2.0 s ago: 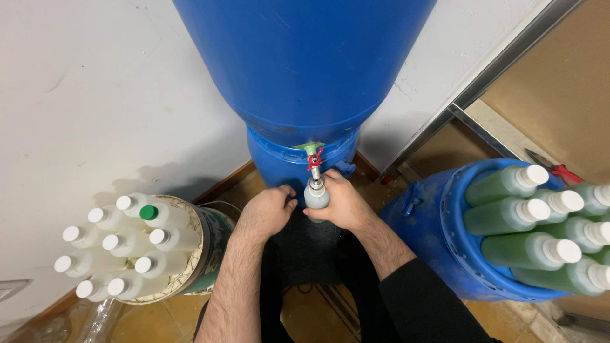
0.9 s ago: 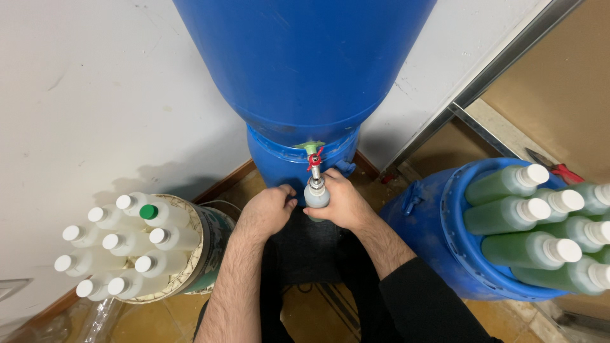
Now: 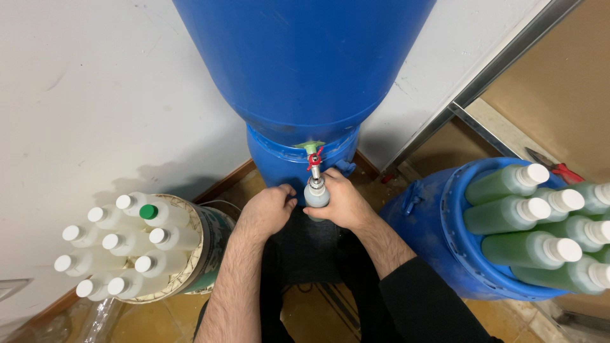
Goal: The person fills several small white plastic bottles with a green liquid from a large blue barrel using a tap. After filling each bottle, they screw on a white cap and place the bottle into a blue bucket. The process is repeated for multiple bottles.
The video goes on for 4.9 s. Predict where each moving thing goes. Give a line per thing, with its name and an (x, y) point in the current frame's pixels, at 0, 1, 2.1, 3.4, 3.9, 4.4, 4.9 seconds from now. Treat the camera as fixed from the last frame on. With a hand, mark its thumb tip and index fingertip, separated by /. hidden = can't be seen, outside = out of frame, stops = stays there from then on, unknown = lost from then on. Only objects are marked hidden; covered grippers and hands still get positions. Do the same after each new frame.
small white plastic bottle: (316, 200) (318, 198) (317, 198) (334, 213) (327, 234) stops
white screw cap: hidden hidden hidden hidden hidden (366, 200) (339, 224)
left hand: (293, 201)/(292, 195) (309, 171)/(311, 151) (313, 169)/(315, 152) (305, 209)/(291, 201) (339, 253)/(321, 222) (345, 246)/(323, 219) (345, 248)/(326, 221)
right hand: (305, 213)/(311, 185) (303, 214)/(312, 187) (301, 214)/(312, 187) (322, 228)/(324, 195) (315, 252)/(317, 211) (364, 200)/(352, 185) (338, 234)/(326, 213)

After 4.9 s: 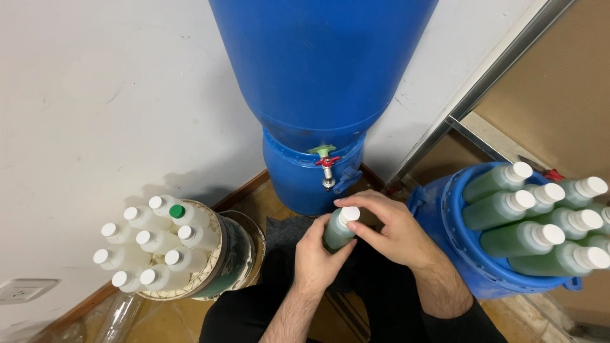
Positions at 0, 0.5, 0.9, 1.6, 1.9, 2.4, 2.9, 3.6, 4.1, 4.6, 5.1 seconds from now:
small white plastic bottle: (338, 231) (334, 228) (333, 225) (335, 228) (337, 223) (417, 206) (567, 140) (523, 169) (527, 171) (533, 175) (533, 175)
white screw cap: (350, 213) (344, 212) (337, 209) (344, 211) (344, 208) (448, 188) (603, 116) (539, 160) (544, 163) (550, 167) (550, 167)
left hand: (355, 242)/(337, 218) (351, 238)/(333, 214) (349, 237)/(329, 212) (352, 238)/(334, 213) (347, 234)/(332, 206) (386, 245)/(358, 203) (378, 229)/(367, 213) (378, 228)/(370, 216) (377, 227)/(369, 216) (372, 227)/(366, 217) (356, 229)/(351, 220)
right hand: (350, 222)/(338, 203) (349, 221)/(342, 201) (357, 208)/(347, 191) (336, 222)/(333, 194) (335, 218)/(341, 186) (428, 201)/(444, 171) (573, 126)/(593, 98) (523, 168)/(526, 144) (530, 167)/(531, 147) (410, 245)/(406, 228) (375, 269)/(373, 256)

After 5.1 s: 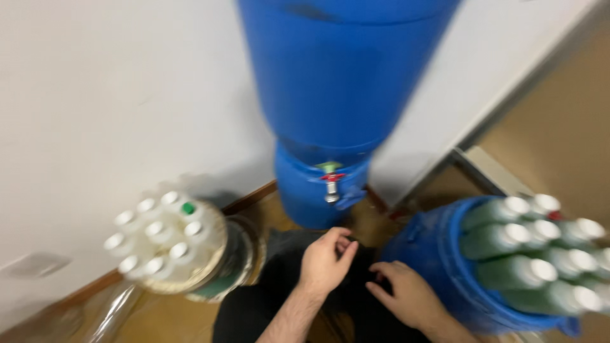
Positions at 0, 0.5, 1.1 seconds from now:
empty white bottle with white cap: (164, 268) (156, 280) (150, 291)
left hand: (354, 244)/(350, 235) (199, 245)/(186, 240) (198, 262)/(183, 263)

